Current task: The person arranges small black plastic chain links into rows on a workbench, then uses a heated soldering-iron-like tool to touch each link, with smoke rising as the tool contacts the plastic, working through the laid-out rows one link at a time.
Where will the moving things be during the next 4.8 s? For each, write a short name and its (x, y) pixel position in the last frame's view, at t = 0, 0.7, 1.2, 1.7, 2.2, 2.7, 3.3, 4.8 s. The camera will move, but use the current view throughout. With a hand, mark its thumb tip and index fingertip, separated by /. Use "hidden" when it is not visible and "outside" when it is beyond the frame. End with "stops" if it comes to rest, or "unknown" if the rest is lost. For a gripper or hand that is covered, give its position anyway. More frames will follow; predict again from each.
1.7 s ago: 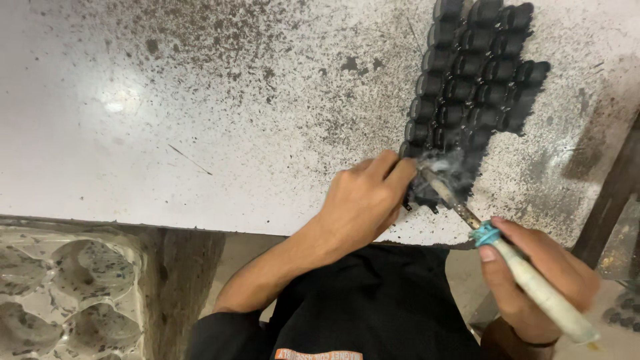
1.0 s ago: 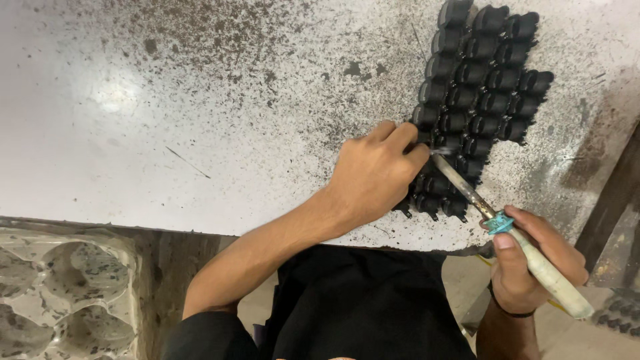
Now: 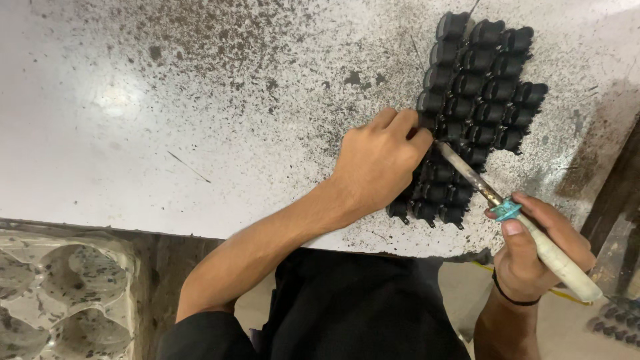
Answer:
soldering iron with white handle and teal collar: (507, 210) (525, 191) (515, 182) (501, 173) (531, 154) (522, 145) (540, 144) (558, 98)
left hand: (404, 150)/(418, 142) (424, 154)/(445, 143) (410, 127)/(421, 121) (422, 130)/(433, 116) (453, 58)/(479, 29) (419, 95)/(426, 89) (460, 98)/(484, 75) outside
right hand: (512, 217)/(517, 200) (539, 197)/(540, 183) (524, 190)/(527, 172) (500, 177)/(519, 159) (540, 164)/(547, 147) (528, 152)/(540, 130) (546, 149)/(556, 127) (563, 112)/(575, 86)

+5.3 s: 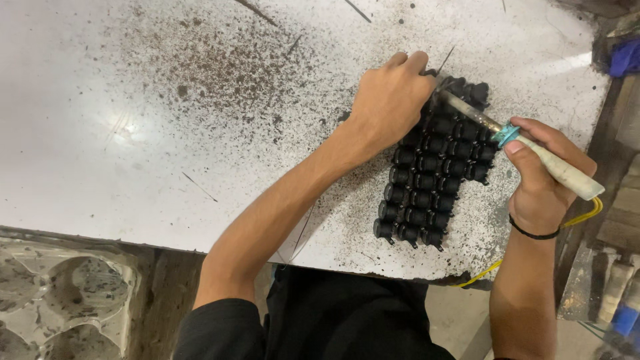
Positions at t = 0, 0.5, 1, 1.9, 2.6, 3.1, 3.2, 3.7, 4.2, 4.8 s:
soldering iron with white handle and teal collar: (506, 135) (504, 124) (519, 122) (480, 129) (487, 129) (482, 128) (485, 127) (511, 135) (474, 145) (474, 147)
left hand: (411, 92)/(427, 83) (417, 92)/(429, 78) outside (409, 79)/(411, 77) (410, 82)/(410, 83) (402, 80)/(404, 82) (403, 78)/(405, 79) (471, 49)/(492, 53) (389, 95)/(398, 91) (399, 100)/(406, 97)
right hand: (511, 145)/(521, 122) (509, 136)/(516, 113) (534, 128)/(533, 111) (486, 133)/(490, 116) (492, 137)/(492, 125) (490, 137)/(492, 123) (489, 136)/(491, 119) (526, 143)/(524, 128) (482, 150)/(484, 134) (480, 152)/(480, 140)

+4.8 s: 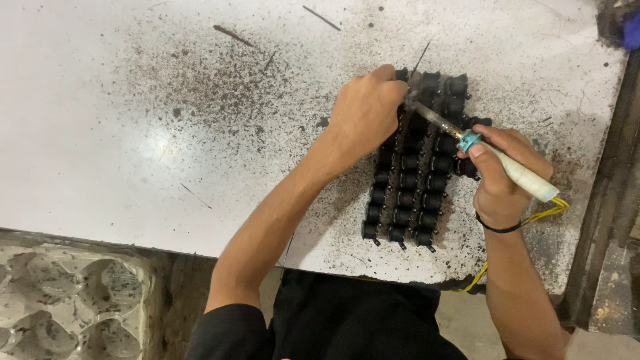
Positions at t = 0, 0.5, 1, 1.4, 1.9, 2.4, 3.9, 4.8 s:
soldering iron with white handle and teal collar: (469, 141) (473, 142) (470, 141) (483, 165) (467, 164) (467, 164) (465, 162) (463, 184)
left hand: (388, 100)/(396, 97) (390, 97)/(398, 93) (395, 96)/(396, 93) (385, 111)/(393, 102) (389, 115)/(392, 112) (391, 116)/(397, 114) (393, 116)/(395, 110) (385, 138)/(391, 129)
right hand: (475, 146)/(476, 133) (482, 145)/(484, 133) (479, 147)/(480, 133) (499, 166)/(497, 152) (473, 166)/(477, 152) (477, 168)/(479, 153) (469, 171)/(475, 155) (471, 190)/(474, 173)

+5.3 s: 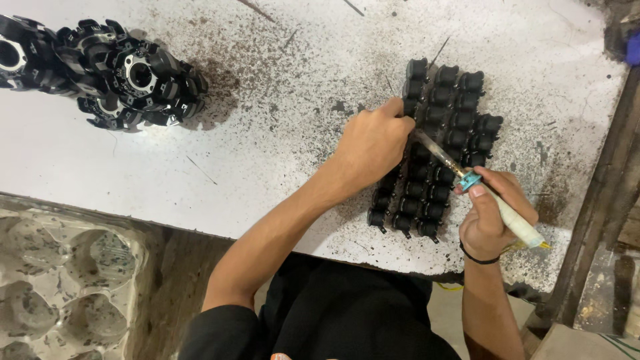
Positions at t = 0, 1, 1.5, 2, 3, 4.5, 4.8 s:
soldering iron with white handle and teal collar: (470, 181) (468, 180) (491, 194) (456, 205) (460, 205) (451, 220) (453, 218)
left hand: (398, 132)/(401, 131) (400, 129)/(403, 127) (392, 131)/(394, 119) (394, 148)/(395, 145) (395, 149)/(403, 145) (391, 172)/(394, 165) (389, 165)/(398, 161)
right hand: (479, 188)/(481, 172) (479, 188)/(484, 168) (501, 205)/(502, 184) (463, 213)/(467, 195) (471, 216)/(476, 195) (458, 230)/(461, 210) (462, 228)/(462, 209)

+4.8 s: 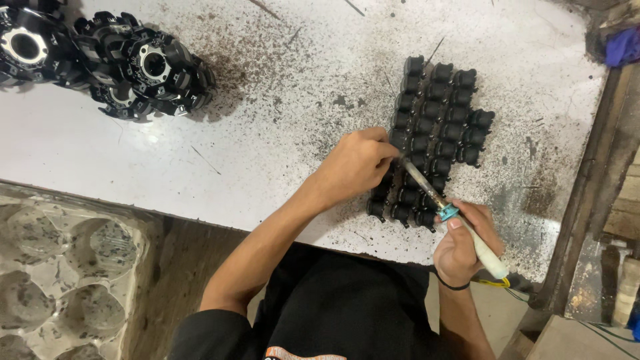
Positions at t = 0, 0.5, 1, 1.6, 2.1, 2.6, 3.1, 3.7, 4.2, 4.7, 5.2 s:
soldering iron with white handle and teal collar: (448, 212) (448, 215) (442, 215) (439, 233) (441, 229) (443, 232) (438, 234) (450, 250) (426, 254) (431, 251) (436, 250)
left hand: (387, 160)/(395, 157) (387, 160)/(395, 155) (393, 155)/(394, 151) (381, 176)/(385, 169) (380, 185)/(389, 174) (380, 180)/(390, 173) (385, 176)/(388, 172) (371, 186)/(375, 176) (378, 197)/(381, 189) stops
right hand: (456, 222)/(457, 203) (450, 225)/(454, 207) (447, 222)/(453, 203) (445, 241)/(450, 222) (447, 238)/(451, 220) (450, 242)/(454, 223) (447, 239)/(452, 219) (458, 256)/(460, 236) (430, 261)/(437, 242) (439, 259)/(441, 240) (441, 258)/(445, 239)

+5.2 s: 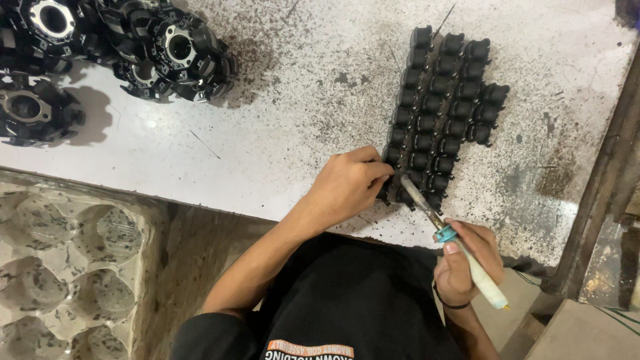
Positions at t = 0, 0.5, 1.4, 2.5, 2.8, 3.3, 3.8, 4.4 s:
soldering iron with white handle and teal collar: (445, 234) (437, 240) (438, 251) (444, 245) (441, 229) (434, 235) (431, 247) (585, 285)
left hand: (382, 178)/(390, 172) (388, 176)/(390, 170) (376, 198)/(383, 188) (378, 196)/(386, 187) (382, 187)/(387, 181) (383, 183)/(386, 176) (372, 196)/(379, 180) (386, 229)/(409, 225)
right hand: (449, 242)/(454, 222) (443, 244)/(449, 226) (444, 258)/(450, 238) (452, 248)/(455, 234) (447, 236)/(452, 223) (436, 249)/(433, 238) (437, 254)/(442, 235) (592, 298)/(596, 283)

